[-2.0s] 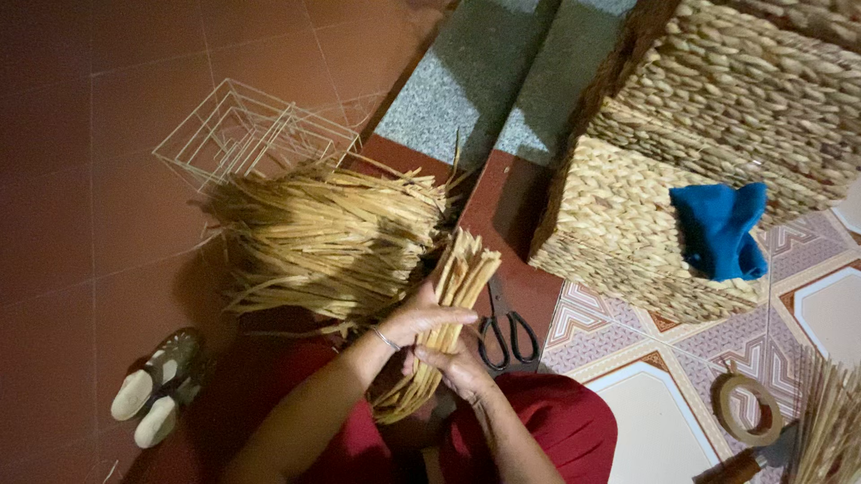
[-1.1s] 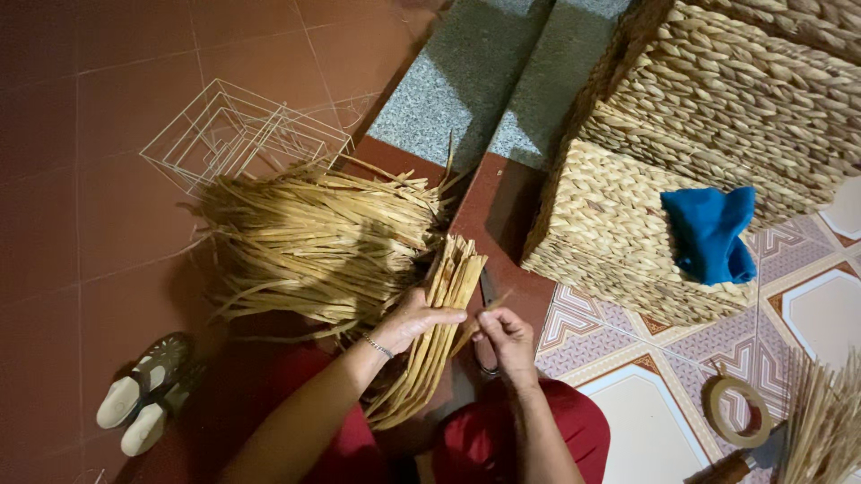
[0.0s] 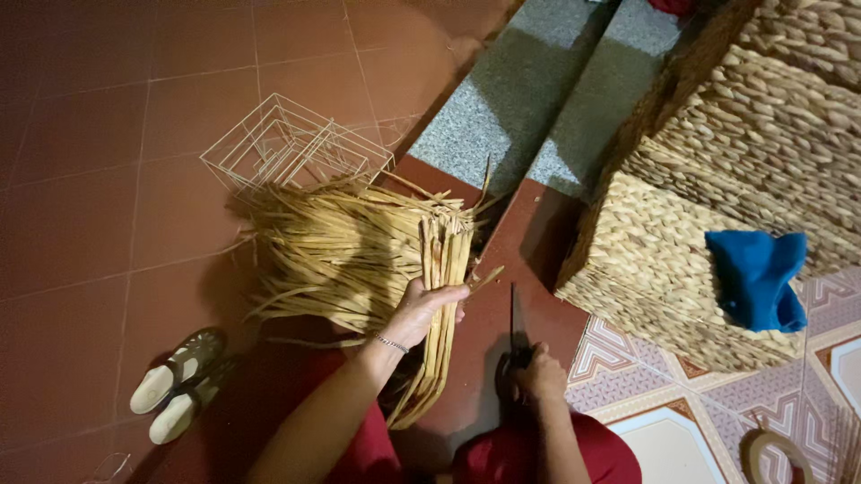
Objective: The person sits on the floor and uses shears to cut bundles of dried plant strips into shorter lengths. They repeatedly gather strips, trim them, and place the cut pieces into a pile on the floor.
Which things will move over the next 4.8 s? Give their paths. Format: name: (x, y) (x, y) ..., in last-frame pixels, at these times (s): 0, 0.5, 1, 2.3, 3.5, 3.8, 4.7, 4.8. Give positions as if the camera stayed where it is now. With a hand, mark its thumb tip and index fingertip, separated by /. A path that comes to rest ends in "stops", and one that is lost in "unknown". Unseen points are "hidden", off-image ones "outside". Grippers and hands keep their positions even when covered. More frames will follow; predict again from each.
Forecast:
bundle of flat dried plant strips: (441, 313) (442, 308) (441, 311) (445, 323) (439, 328) (438, 328) (447, 337) (447, 336)
black shears: (517, 347) (521, 339) (505, 333) (518, 332) stops
left hand: (463, 290)/(451, 286) (456, 275)/(463, 276) (465, 287)/(444, 278) (468, 293)/(471, 292) (464, 302)/(469, 295) (461, 299)/(469, 295) (467, 306)/(475, 304) (471, 303)/(468, 302)
right hand: (514, 366)/(539, 345) (515, 339)/(532, 336) (503, 347)/(500, 313) (511, 339)/(500, 325) (505, 352)/(520, 317) (505, 351)/(521, 318) (503, 346)/(514, 327) (504, 346)/(510, 331)

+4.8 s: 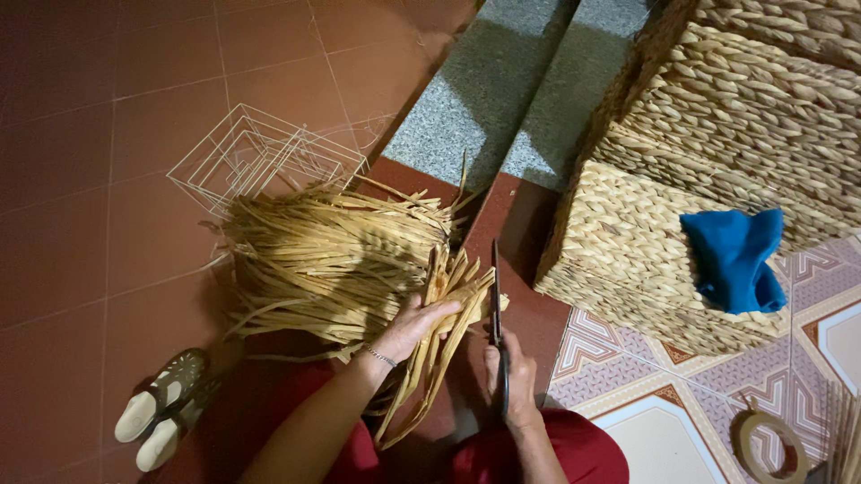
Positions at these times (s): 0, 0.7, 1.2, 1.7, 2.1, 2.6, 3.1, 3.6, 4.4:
bundle of flat dried plant strips: (433, 339) (438, 343) (433, 349) (433, 352) (430, 346) (453, 373) (437, 311) (439, 317) (450, 336)
black shears: (499, 336) (520, 329) (491, 333) (491, 332) (534, 330) (624, 338) (529, 330) (505, 347) (502, 360)
left hand: (455, 303)/(453, 302) (461, 309)/(468, 302) (461, 316)/(454, 306) (461, 315)/(458, 292) (466, 311)/(459, 296) (500, 368)/(503, 331) (461, 298)/(458, 287) (463, 295)/(464, 285) (473, 309)/(483, 299)
right hand: (490, 345)/(495, 328) (527, 335)/(508, 334) (478, 350)/(500, 314) (474, 350)/(507, 319) (535, 339)/(521, 338) (629, 351)/(606, 324) (515, 328)/(531, 323) (504, 360)/(510, 328) (504, 302)/(491, 290)

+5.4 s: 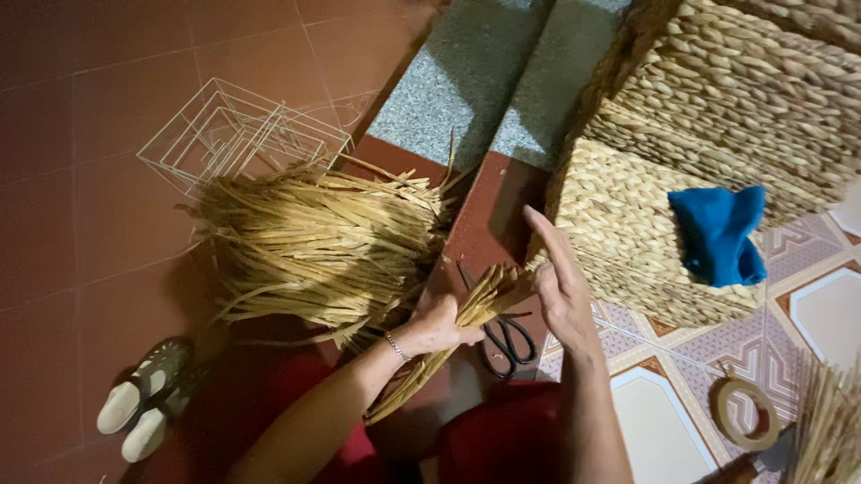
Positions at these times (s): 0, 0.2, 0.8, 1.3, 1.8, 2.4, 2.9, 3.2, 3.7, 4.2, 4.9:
bundle of flat dried plant strips: (448, 336) (445, 331) (421, 202) (391, 268) (377, 259) (403, 271) (451, 299) (448, 300) (403, 266) (395, 271) (393, 268)
black shears: (495, 325) (495, 325) (495, 325) (495, 325) (495, 325) (495, 325) (495, 325) (495, 325) (484, 311) (484, 312) (504, 332)
left hand: (480, 337)/(458, 327) (483, 319)/(470, 308) (435, 164)/(435, 152) (249, 226)/(270, 219) (367, 215)/(376, 211) (344, 229)/(351, 221) (463, 354)/(463, 258) (447, 316)/(448, 252) (419, 241)/(429, 257) (411, 250)/(425, 261) (404, 245)/(418, 258)
right hand: (544, 264)/(535, 224) (493, 272)/(481, 239) (430, 305)/(435, 260) (492, 283)/(487, 271) (426, 350)/(449, 241) (492, 316)/(476, 298) (471, 328)/(466, 294) (477, 294)/(462, 259) (485, 338)/(496, 309) (497, 340)/(510, 320) (505, 335)/(491, 330)

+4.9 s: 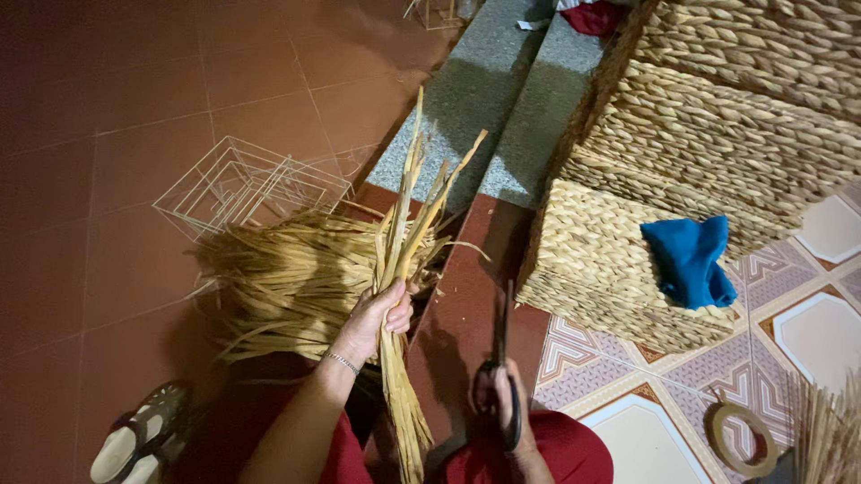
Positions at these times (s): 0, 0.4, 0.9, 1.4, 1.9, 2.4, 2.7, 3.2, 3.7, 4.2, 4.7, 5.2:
black shears: (500, 366) (484, 324) (455, 346) (484, 332) (484, 334) (463, 352) (467, 349) (467, 347) (459, 350) (481, 342) (485, 350) (513, 334)
left hand: (400, 280)/(413, 293) (409, 295)/(419, 307) (403, 293)/(416, 304) (416, 302)/(420, 308) (414, 298)/(411, 306) (406, 287)/(403, 303) (411, 294)/(411, 303) (414, 292)/(414, 295) (414, 297)/(413, 288) (418, 308)/(418, 303) stops
right hand: (501, 369)/(487, 365) (493, 319)/(469, 318) (464, 350)/(450, 338) (491, 331)/(469, 326) (499, 343)/(468, 320) (476, 357)/(445, 337) (477, 356)/(451, 341) (473, 360)/(464, 332) (464, 365)/(458, 337) (483, 351)/(480, 325) (476, 354)/(488, 325) (529, 339)/(499, 318)

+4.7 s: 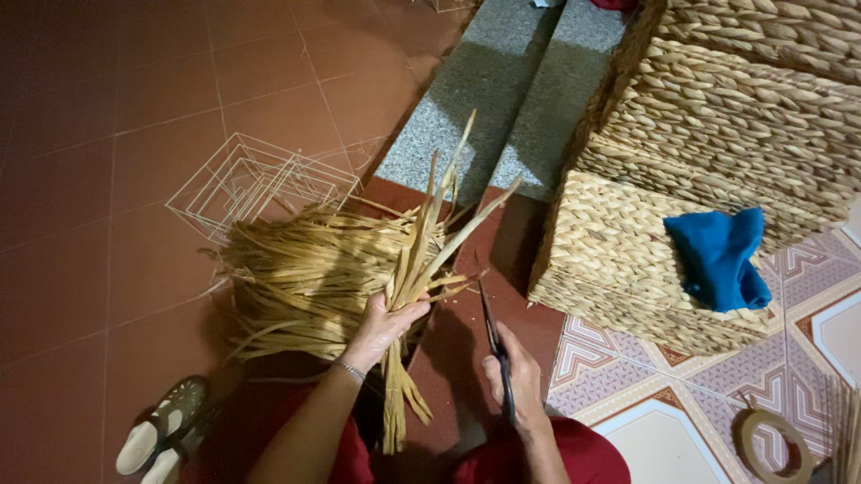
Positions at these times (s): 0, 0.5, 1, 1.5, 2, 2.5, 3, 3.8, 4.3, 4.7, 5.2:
bundle of flat dried plant strips: (401, 302) (401, 308) (401, 314) (401, 312) (398, 310) (396, 315) (400, 323) (395, 325) (366, 295) (358, 298) (356, 312)
black shears: (496, 350) (526, 334) (549, 330) (554, 328) (551, 332) (545, 326) (509, 330) (517, 331) (502, 343) (452, 366) (478, 349)
left hand: (426, 307)/(426, 298) (423, 310)/(426, 307) (423, 326)/(430, 322) (416, 308)/(406, 326) (408, 300)/(402, 323) (392, 287)/(419, 314) (408, 315)/(415, 337) (401, 312)/(413, 329) (364, 276)/(391, 274) (350, 277)/(384, 285) (354, 297)/(388, 306)
right hand: (488, 353)/(500, 323) (542, 340)/(511, 317) (561, 338)/(532, 317) (574, 352)/(536, 308) (572, 349)/(529, 317) (565, 328)/(527, 310) (527, 326)/(493, 320) (536, 320)/(502, 337) (525, 339)/(483, 352) (483, 356)/(432, 353) (505, 345)/(458, 336)

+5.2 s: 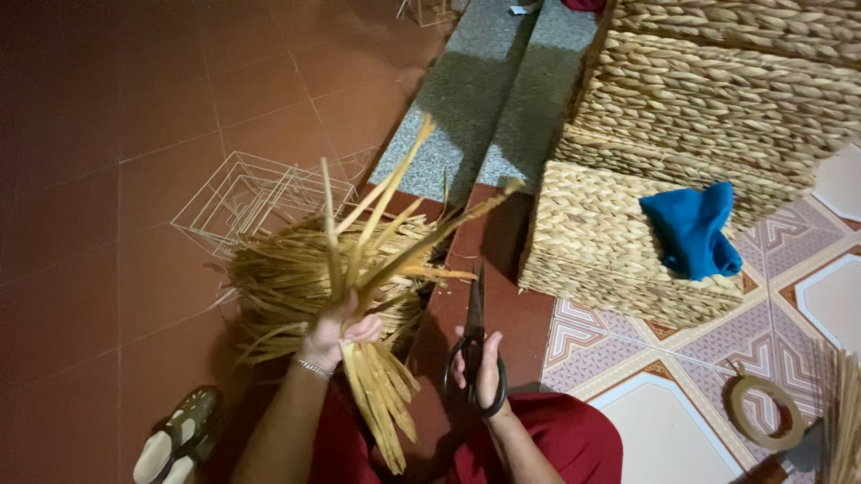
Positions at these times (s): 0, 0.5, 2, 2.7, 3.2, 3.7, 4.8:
bundle of flat dried plant strips: (354, 307) (333, 297) (616, 372) (636, 356) (709, 391) (655, 387) (680, 375)
black shears: (475, 339) (486, 343) (441, 328) hidden hidden hidden (479, 360)
roll of brown tape: (766, 410) (766, 410) (766, 410) (751, 414) outside outside hidden
knife with wooden handle: (786, 464) (786, 464) (786, 464) (784, 473) outside outside hidden
bundle of thin pale sticks: (841, 423) (841, 423) (841, 423) (841, 423) outside outside hidden
left hand: (351, 293)/(383, 300) (337, 264)/(340, 291) (540, 396)/(542, 345) (562, 381)/(562, 366) (634, 407)/(634, 391) (558, 386)/(567, 358) (401, 360)/(387, 302)
right hand: (501, 333)/(456, 329) (474, 332)/(486, 336) (594, 353)/(581, 344) (697, 430)/(707, 419) outside (625, 452)/(651, 425) (482, 355)/(489, 352)

